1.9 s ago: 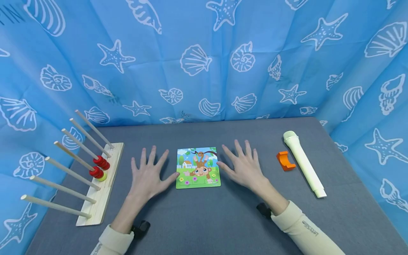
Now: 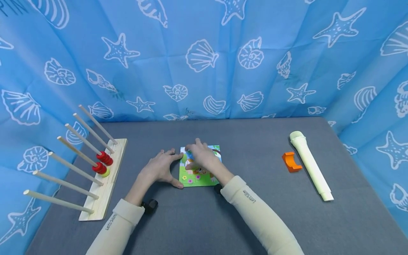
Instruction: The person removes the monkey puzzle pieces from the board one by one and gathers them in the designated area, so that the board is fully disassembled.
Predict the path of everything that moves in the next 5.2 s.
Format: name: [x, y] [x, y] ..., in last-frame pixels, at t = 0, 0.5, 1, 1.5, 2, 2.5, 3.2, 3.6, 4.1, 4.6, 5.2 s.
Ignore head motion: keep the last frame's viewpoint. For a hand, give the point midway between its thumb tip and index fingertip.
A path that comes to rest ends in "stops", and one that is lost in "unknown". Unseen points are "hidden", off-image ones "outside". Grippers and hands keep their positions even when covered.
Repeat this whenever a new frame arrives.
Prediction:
puzzle piece with green leaves and sky: [189, 154] [189, 154] [188, 154] [188, 154] [189, 154] [189, 154] [192, 153] [203, 148] [221, 145] [232, 144] [231, 145]
right hand: [188, 160] [189, 159] [189, 159] [188, 158] [188, 158] [191, 155] [194, 153] [207, 148] [226, 145] [236, 145] [232, 147]

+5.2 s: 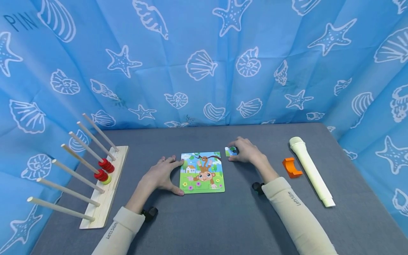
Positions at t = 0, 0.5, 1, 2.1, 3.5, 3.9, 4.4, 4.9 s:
right hand: [232, 153] [231, 152] [219, 150] [197, 162] [198, 161] [200, 161] stops

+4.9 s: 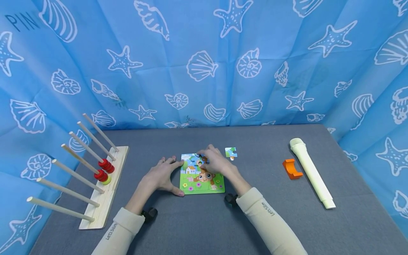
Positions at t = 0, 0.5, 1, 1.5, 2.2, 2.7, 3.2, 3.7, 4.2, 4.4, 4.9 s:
puzzle piece with monkey legs on branch: [202, 159] [208, 155] [225, 151] [244, 150] [249, 151] stops
right hand: [202, 161] [209, 156] [228, 152] [246, 151] [249, 150] [248, 152] [246, 148] [229, 148] [213, 163] [212, 168] [212, 168]

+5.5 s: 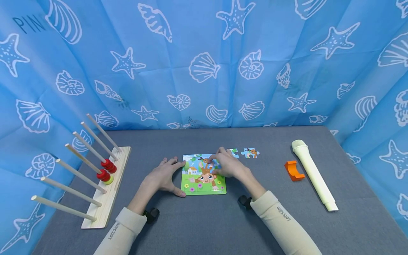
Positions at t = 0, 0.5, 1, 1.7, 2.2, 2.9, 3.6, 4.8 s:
puzzle piece with curved branch end: [215, 162] [215, 161] [215, 161] [216, 161] [217, 158] [248, 149] [268, 150] [268, 152]
right hand: [213, 169] [213, 164] [216, 162] [217, 160] [221, 158] [251, 148] [272, 150] [266, 151]

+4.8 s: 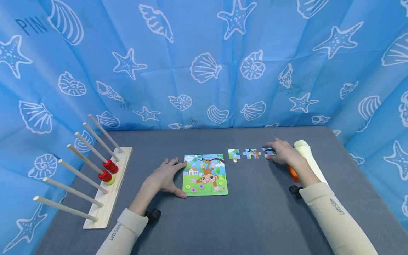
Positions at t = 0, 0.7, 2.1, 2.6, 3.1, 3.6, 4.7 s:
right hand: [268, 152] [242, 153] [195, 175] [194, 177] [194, 176] [194, 176] [197, 172]

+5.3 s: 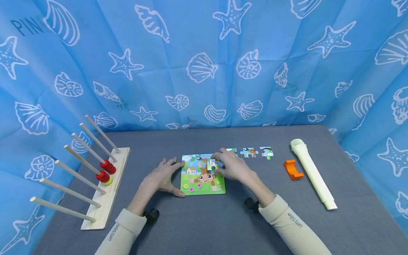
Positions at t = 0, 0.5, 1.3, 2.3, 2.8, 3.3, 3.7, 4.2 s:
puzzle piece with little house: [212, 165] [231, 166] [234, 167] stops
right hand: [216, 166] [232, 168] [237, 169] [239, 168] [230, 170] [218, 173] [209, 176] [202, 176]

